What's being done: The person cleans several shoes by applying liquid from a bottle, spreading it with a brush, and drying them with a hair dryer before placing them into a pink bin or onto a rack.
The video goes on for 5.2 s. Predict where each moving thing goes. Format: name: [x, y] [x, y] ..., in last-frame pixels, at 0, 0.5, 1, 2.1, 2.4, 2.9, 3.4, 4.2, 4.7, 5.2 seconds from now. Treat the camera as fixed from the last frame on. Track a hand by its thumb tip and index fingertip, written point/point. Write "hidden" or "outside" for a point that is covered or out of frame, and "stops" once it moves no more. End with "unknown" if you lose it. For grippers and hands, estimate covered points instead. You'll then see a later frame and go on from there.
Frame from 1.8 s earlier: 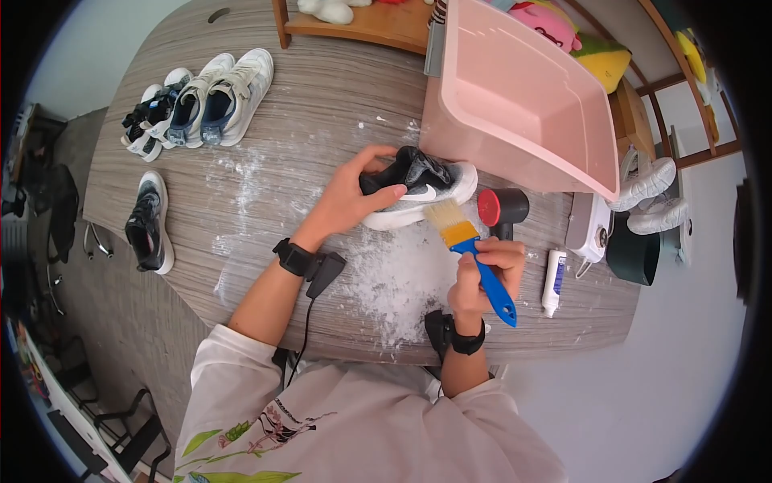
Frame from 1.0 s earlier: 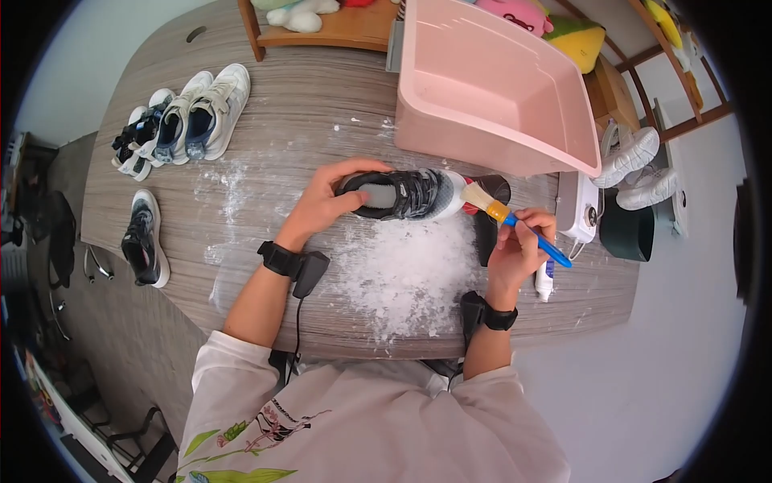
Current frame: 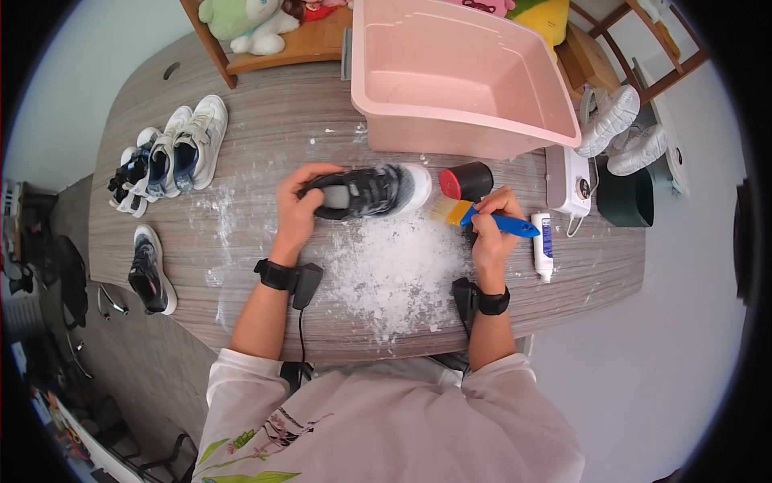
black and white sneaker: [365, 193] [366, 234] [367, 229] [365, 235] [365, 235] [364, 235] [363, 236] [363, 236] [360, 220] [355, 210]
blue-handled paintbrush: [478, 219] [492, 201] [465, 194] [456, 202] [457, 198] [460, 207] [460, 205] [462, 227] [462, 217] [469, 230]
left hand: [323, 195]/[339, 170] [324, 206]/[342, 200] [345, 197]/[350, 173] [349, 199]/[362, 177] [349, 200]/[364, 177] [351, 199]/[363, 176] [350, 200]/[364, 177] [350, 199]/[362, 178] [331, 187]/[339, 167] [325, 178]/[327, 161]
right hand: [479, 215]/[483, 216] [482, 201]/[493, 195] [450, 193]/[454, 180] [447, 199]/[445, 192] [455, 194]/[452, 189] [472, 192]/[463, 191] [475, 184]/[453, 199] [481, 181]/[456, 210] [483, 179]/[456, 206] [489, 180]/[464, 211]

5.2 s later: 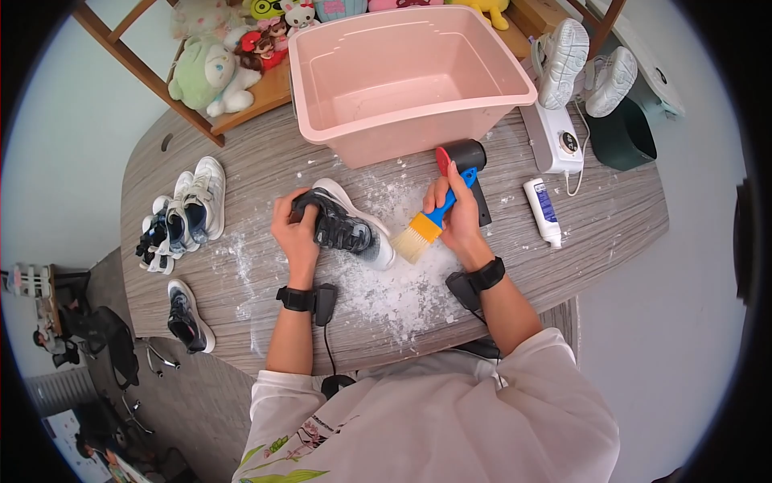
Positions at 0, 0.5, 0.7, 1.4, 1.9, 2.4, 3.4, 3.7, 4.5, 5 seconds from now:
black and white sneaker: [345, 226] [356, 245] [356, 255] [357, 254] [371, 235] [372, 231] [369, 227] [369, 226] [370, 226] [385, 227]
blue-handled paintbrush: [437, 216] [424, 203] [423, 188] [433, 188] [525, 180] [500, 168] stops
white bottle with blue label: [543, 213] [543, 213] [543, 213] [543, 213] [543, 213] [543, 213] [545, 197] [508, 187] [468, 186] [481, 183]
left hand: [312, 205]/[309, 190] [336, 217]/[338, 198] [341, 223]/[345, 202] [342, 225]/[342, 205] [332, 218]/[317, 211] [333, 213]/[320, 212] [336, 211]/[336, 202] [335, 211]/[337, 202] [338, 211]/[334, 195] [367, 245]/[354, 200]
right hand: [457, 163]/[442, 200] [447, 165]/[432, 193] [447, 164]/[425, 182] [456, 166]/[436, 181] [526, 183]/[529, 174] [507, 190]/[497, 169] [530, 200]/[552, 184] [499, 189]/[520, 160] [454, 200]/[473, 166] [473, 187]/[484, 162]

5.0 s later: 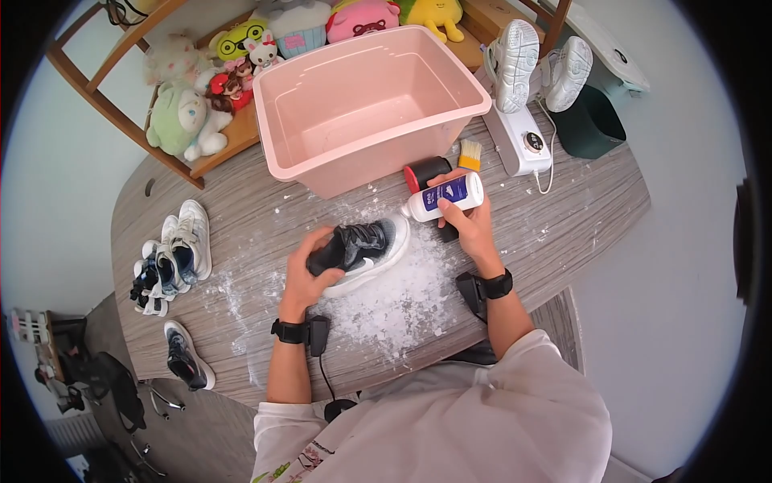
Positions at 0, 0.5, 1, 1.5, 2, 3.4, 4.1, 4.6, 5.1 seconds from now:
black and white sneaker: [361, 251] [346, 236] [345, 233] [345, 234] [344, 234] [345, 238] [345, 232] [342, 230] [335, 237]
white bottle with blue label: [445, 197] [433, 211] [414, 221] [386, 254] [338, 303] [289, 340] [286, 332] [257, 296] [300, 264]
left hand: [346, 270]/[329, 229] [322, 244]/[313, 226] [321, 243]/[317, 240] [322, 242]/[318, 245] [322, 241]/[318, 245] [333, 252]/[321, 251] [329, 244]/[323, 248] [328, 247]/[322, 246] [303, 242]/[296, 225]
right hand: [439, 202]/[448, 176] [426, 224]/[437, 188] [408, 241]/[420, 204] [396, 259]/[400, 227] [382, 283]/[378, 260] [345, 331]/[322, 318] [369, 301]/[358, 278] [403, 246]/[411, 212] [411, 221]/[421, 192]

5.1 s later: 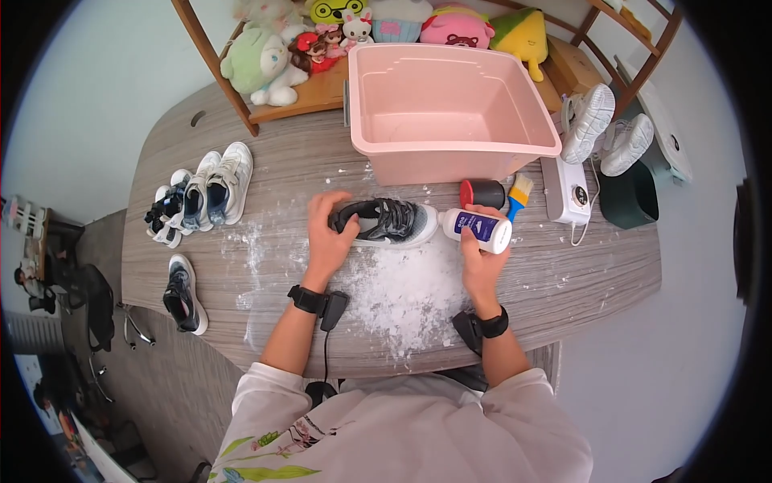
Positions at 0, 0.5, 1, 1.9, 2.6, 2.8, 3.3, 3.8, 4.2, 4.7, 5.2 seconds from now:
black and white sneaker: [385, 223] [386, 236] [379, 260] [378, 258] [376, 244] [375, 240] [370, 227] [379, 203] [388, 210] [392, 213] [387, 217]
white bottle with blue label: [476, 228] [485, 236] [450, 224] [439, 243] [446, 237] [470, 247] [468, 240] [467, 243] [531, 240] [534, 215] [533, 228]
black and red hair dryer: [482, 197] [482, 197] [482, 197] [482, 197] [482, 197] [482, 197] [482, 197] [482, 197] [482, 197] [482, 197] [476, 212]
left hand: [352, 218]/[351, 200] [348, 219]/[353, 207] [368, 228]/[366, 205] [366, 226]/[366, 211] [357, 215]/[354, 201] [352, 213]/[348, 198] [337, 203]/[334, 195] [335, 204]/[325, 201] [361, 213]/[351, 198] [382, 239]/[366, 195] [379, 235]/[364, 198]
right hand: [463, 232]/[479, 208] [477, 236]/[491, 215] [444, 232]/[460, 207] [434, 252]/[449, 224] [452, 241]/[455, 218] [477, 243]/[476, 220] [472, 237]/[473, 220] [466, 242]/[463, 225] [523, 228]/[537, 225] [517, 209]/[548, 212] [476, 238]/[498, 216]

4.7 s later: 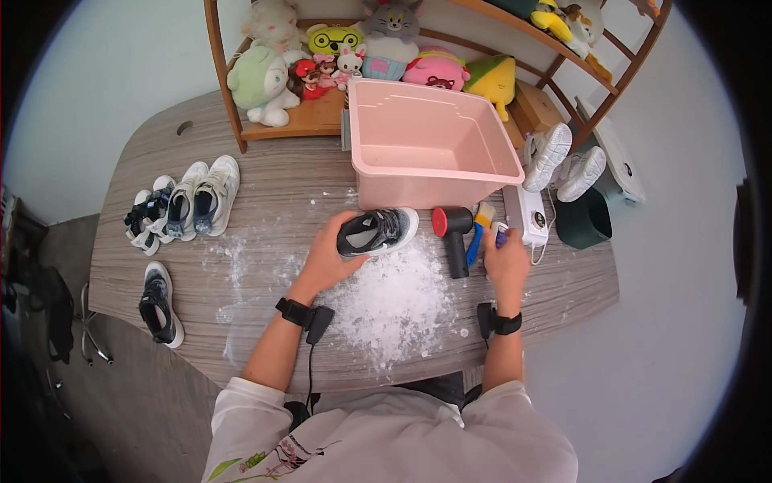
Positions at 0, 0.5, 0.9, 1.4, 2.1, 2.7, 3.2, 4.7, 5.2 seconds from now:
black and white sneaker: [378, 232] [374, 235] [374, 234] [373, 234] [381, 247] [383, 248] [382, 245] [381, 238] [379, 238]
black and red hair dryer: [454, 232] [449, 234] [448, 252] [448, 255] [459, 262] [458, 259] [455, 228] [440, 234] [428, 246]
left hand: [367, 255]/[355, 215] [367, 250]/[353, 217] [367, 249]/[352, 219] [366, 250]/[349, 219] [367, 268]/[362, 226] [366, 267]/[367, 228] [366, 266]/[365, 226] [361, 258]/[353, 247] [360, 257]/[352, 249]
right hand: [485, 230]/[512, 233] [449, 257]/[468, 237] [444, 278]/[456, 264] [443, 281]/[452, 269] [461, 283]/[453, 279] [464, 280]/[452, 276] [475, 245]/[460, 239] [440, 259]/[450, 239] [431, 270]/[440, 249]

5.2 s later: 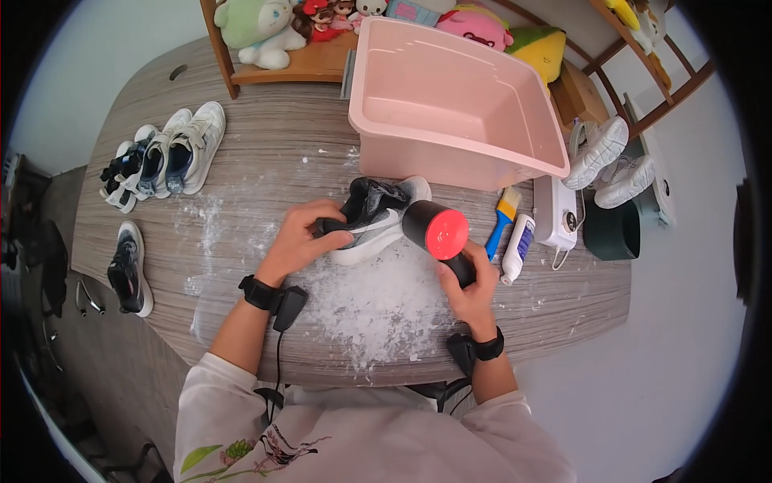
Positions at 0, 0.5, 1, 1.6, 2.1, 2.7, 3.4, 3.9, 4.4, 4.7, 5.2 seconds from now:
black and white sneaker: [378, 216] [376, 212] [379, 213] [363, 210] [363, 213] [342, 225] [349, 281] [344, 293] [345, 267] [343, 262] [343, 256]
black and red hair dryer: [438, 235] [414, 248] [361, 286] [452, 216] [453, 219] [418, 239] [415, 229] [411, 230] [415, 231] [407, 247] [401, 251]
left hand: [350, 238]/[341, 226] [351, 239]/[343, 225] [352, 237]/[342, 225] [331, 219]/[330, 186] [314, 206]/[318, 191] [300, 195]/[304, 182] [352, 234]/[360, 219] [355, 244]/[364, 234] [336, 213]/[339, 205] [331, 210]/[334, 200] [323, 205]/[325, 197]
right hand: [437, 267]/[452, 241] [419, 279]/[431, 251] [384, 307]/[385, 277] [456, 239]/[458, 226] [464, 238]/[455, 232] [437, 262]/[429, 249] [433, 252]/[432, 229] [434, 249]/[432, 235] [430, 258]/[438, 235] [421, 277]/[433, 249] [417, 281]/[423, 256]

